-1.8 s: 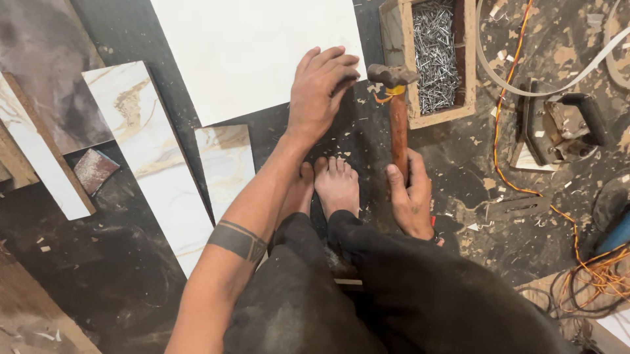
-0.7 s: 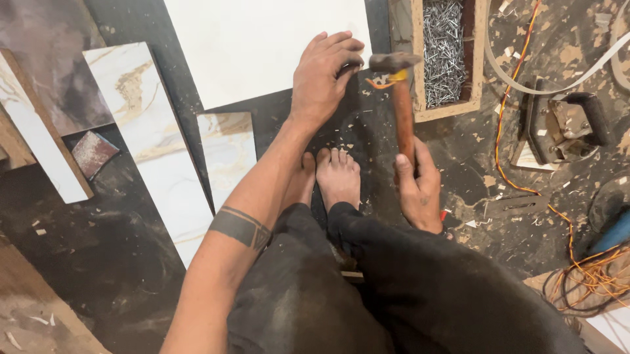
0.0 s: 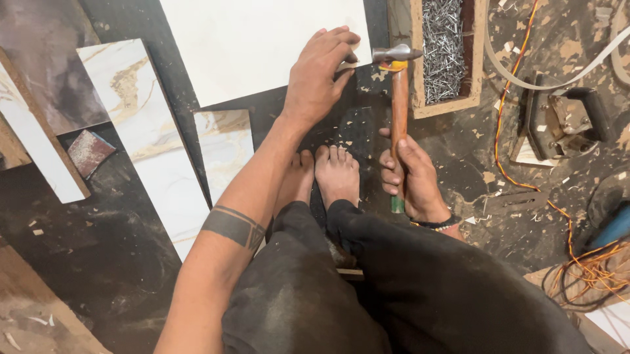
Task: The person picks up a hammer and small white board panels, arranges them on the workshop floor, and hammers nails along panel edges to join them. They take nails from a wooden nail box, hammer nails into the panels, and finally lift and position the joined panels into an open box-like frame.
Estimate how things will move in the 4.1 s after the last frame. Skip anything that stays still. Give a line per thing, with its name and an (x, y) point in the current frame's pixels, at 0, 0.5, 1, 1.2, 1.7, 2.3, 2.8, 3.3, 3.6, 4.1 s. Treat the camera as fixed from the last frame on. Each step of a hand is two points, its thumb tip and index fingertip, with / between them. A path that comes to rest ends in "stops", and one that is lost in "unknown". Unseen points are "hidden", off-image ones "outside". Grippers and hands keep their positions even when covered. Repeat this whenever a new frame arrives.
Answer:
wooden-handled hammer: (400, 110) (413, 101) (389, 97) (459, 130) (419, 120) (415, 92) (391, 87) (362, 78) (324, 91) (296, 109)
small steel nail: hidden hidden hidden hidden hidden hidden hidden (249, 103) (236, 88) (239, 89)
left hand: (351, 71)/(350, 59) (347, 70)/(357, 34) (349, 70)/(355, 18) (349, 69)/(355, 19) (348, 71)/(353, 18) (289, 145)/(290, 130) (294, 136)/(289, 131) (245, 107)/(241, 92) (237, 93)/(233, 85) (240, 94)/(235, 85)
right hand: (404, 140)/(384, 131) (404, 150)/(416, 124) (405, 152)/(415, 127) (420, 161)/(432, 130) (415, 153)/(427, 132) (405, 147)/(403, 131) (390, 143)/(388, 127) (367, 134)/(365, 117) (343, 139)/(340, 120) (327, 143)/(320, 112)

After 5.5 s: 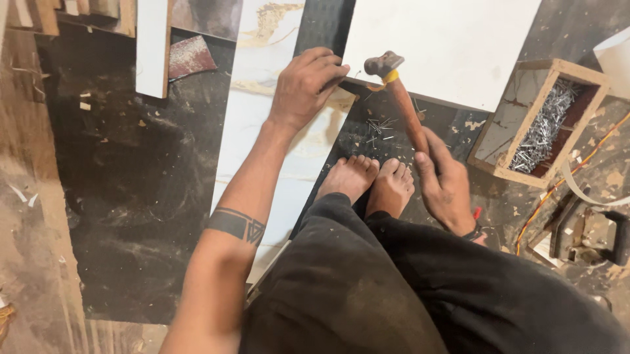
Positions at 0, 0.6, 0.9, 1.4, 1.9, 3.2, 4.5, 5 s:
wooden-handled hammer: (405, 106) (439, 147) (410, 109) (422, 168) (440, 128) (604, 121) (534, 139) (541, 133)
left hand: (342, 79)/(344, 69) (342, 77)/(342, 66) (341, 76)/(342, 66) (341, 76)/(335, 33) (347, 106)/(345, 94) (412, 96)/(417, 87) (413, 94)/(415, 86) (389, 77)/(415, 53)
right hand: (421, 154)/(426, 129) (439, 158)/(438, 138) (431, 157)/(431, 135) (420, 160)/(420, 139) (424, 157)/(420, 143) (435, 166)/(419, 160) (452, 187)/(457, 167) (450, 183)/(457, 162)

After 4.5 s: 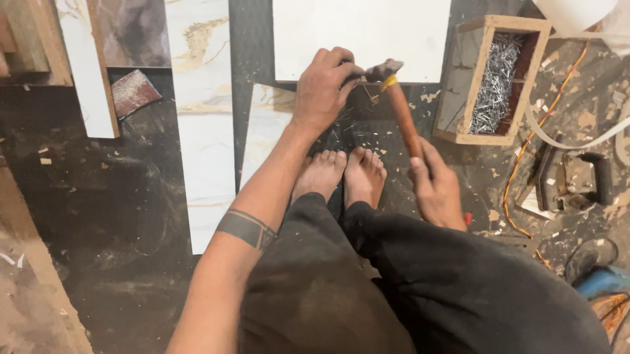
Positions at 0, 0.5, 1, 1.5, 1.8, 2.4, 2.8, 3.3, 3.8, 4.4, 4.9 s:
wooden-handled hammer: (402, 113) (403, 106) (427, 139) (503, 176) outside outside outside outside outside hidden hidden
large white panel with end boards: (359, 31) (360, 33) (361, 28) outside outside outside outside outside outside (415, 41) outside
marble-patterned plank: (264, 143) (264, 143) (264, 143) (264, 143) (264, 143) (264, 143) (264, 143) (264, 143) (264, 143) (264, 143) (270, 172)
wooden box of nails: (492, 81) (492, 81) (492, 81) (492, 81) (492, 81) (484, 86) (496, 171) (480, 194) (498, 200) stops
left hand: (359, 80)/(360, 72) (331, 69)/(349, 39) (327, 68)/(343, 35) (333, 80)/(341, 62) (289, 60)/(268, 28) (282, 57)/(263, 51) (281, 48)/(263, 37) outside (290, 16)/(298, 17) (276, 123)/(284, 106) (276, 164)/(239, 129)
right hand: (419, 164)/(421, 142) (417, 159)/(420, 137) (411, 162)/(415, 142) (446, 198)/(449, 193) (377, 161)/(399, 148) (440, 109)/(507, 75) (457, 185)/(509, 163) (450, 205)/(490, 190) (479, 163)/(511, 146) (429, 92)/(418, 90) (417, 77)/(418, 75)

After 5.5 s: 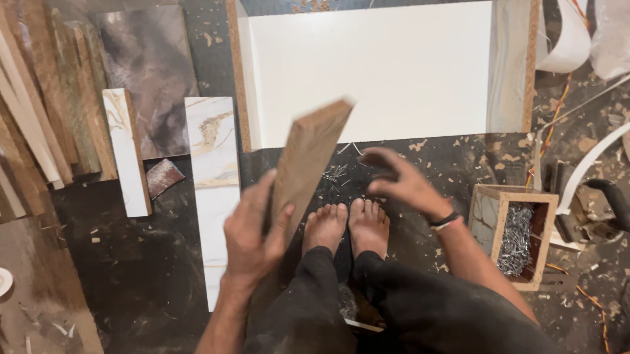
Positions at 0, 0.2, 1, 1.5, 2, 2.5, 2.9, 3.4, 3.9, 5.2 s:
large white panel with end boards: (374, 74) (374, 74) (374, 74) (374, 74) (383, 67) (382, 77) (381, 78) (375, 71) (351, 78) (352, 76)
marble-patterned plank: (300, 182) (293, 119) (372, 131) (386, 134) (390, 138) (391, 140) (394, 139) (386, 140) (358, 146) (361, 144)
left hand: (288, 206)/(267, 175) (275, 153)/(225, 123) (305, 147)/(298, 128) (264, 142)/(272, 135) (268, 146)/(270, 147) (264, 148)/(267, 148) (265, 148)/(275, 130) (255, 146)/(245, 140) (229, 151)/(214, 131) (236, 154)/(219, 132)
right hand: (370, 186)/(367, 151) (335, 216)/(342, 145) (450, 135)/(433, 120) (495, 136)/(490, 120) (518, 134)/(512, 123) (526, 131)/(520, 125) (525, 132)/(527, 111) (525, 124)/(528, 119) (493, 138)/(495, 118) (499, 128)/(505, 123)

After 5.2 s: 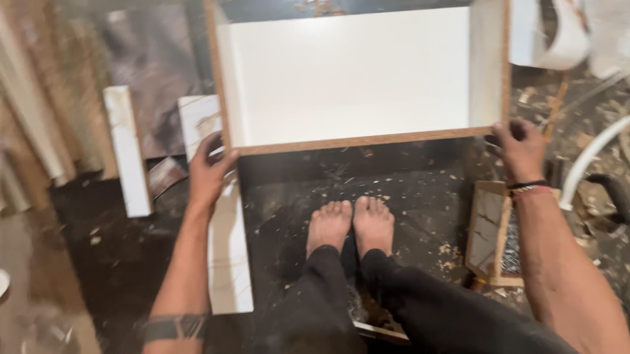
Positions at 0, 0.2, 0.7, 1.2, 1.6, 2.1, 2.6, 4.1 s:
large white panel with end boards: (354, 74) (362, 72) (361, 72) (347, 66) (298, 24) hidden hidden (546, 91)
marble-patterned plank: (364, 141) (373, 139) (371, 138) (358, 137) (273, 88) hidden hidden (450, 181)
left hand: (238, 152)/(220, 131) (242, 150)/(229, 133) (235, 136)/(229, 136) (298, 187)/(290, 173) (319, 202)/(316, 191) (503, 121)/(591, 67) outside outside
right hand: (498, 126)/(503, 121) (501, 123)/(508, 119) (498, 122)/(504, 120) (490, 125)/(493, 123) (398, 122)/(393, 121) (401, 148)/(407, 141) (492, 220)/(496, 215) outside

